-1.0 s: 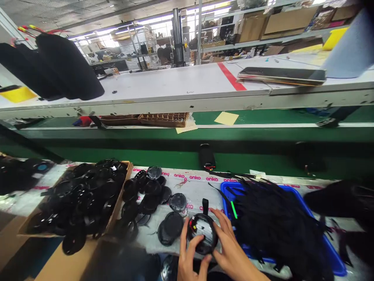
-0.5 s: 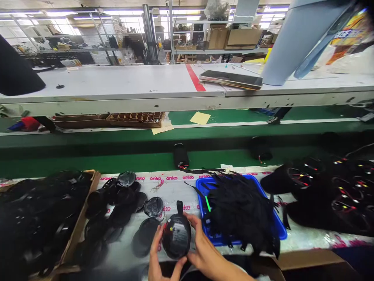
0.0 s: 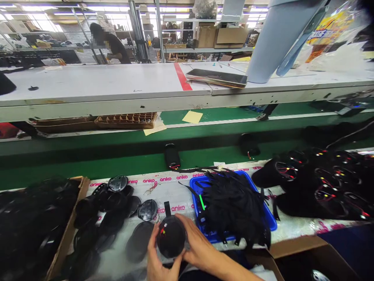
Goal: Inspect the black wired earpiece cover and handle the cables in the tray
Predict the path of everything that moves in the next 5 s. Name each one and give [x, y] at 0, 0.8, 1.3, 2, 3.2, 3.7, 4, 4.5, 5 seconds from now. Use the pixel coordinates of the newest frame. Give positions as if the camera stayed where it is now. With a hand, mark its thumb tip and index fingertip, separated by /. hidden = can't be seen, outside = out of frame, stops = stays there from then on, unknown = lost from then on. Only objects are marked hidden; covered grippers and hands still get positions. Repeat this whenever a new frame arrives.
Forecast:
right hand: [182, 255]/[175, 218] [179, 256]/[175, 217] [181, 245]/[174, 215] [180, 248]/[174, 215] [179, 226]/[172, 214] [179, 224]/[172, 215] [178, 230]/[173, 212] [169, 261]/[168, 218] [176, 263]/[170, 214]

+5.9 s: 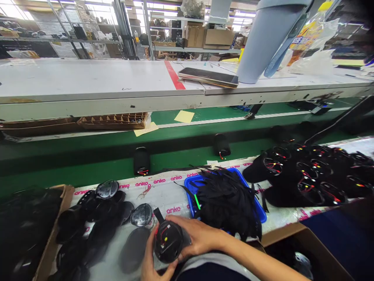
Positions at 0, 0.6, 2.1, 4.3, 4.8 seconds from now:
round black cover unit with wires and strap: [168, 241] [169, 239] hidden hidden [218, 158]
left hand: [172, 253]/[156, 229] [162, 263]/[155, 229] [151, 178]/[157, 171] unknown
right hand: [175, 268]/[166, 218] [178, 234]/[175, 210] [198, 172]/[197, 167] [223, 196]/[218, 190] unknown

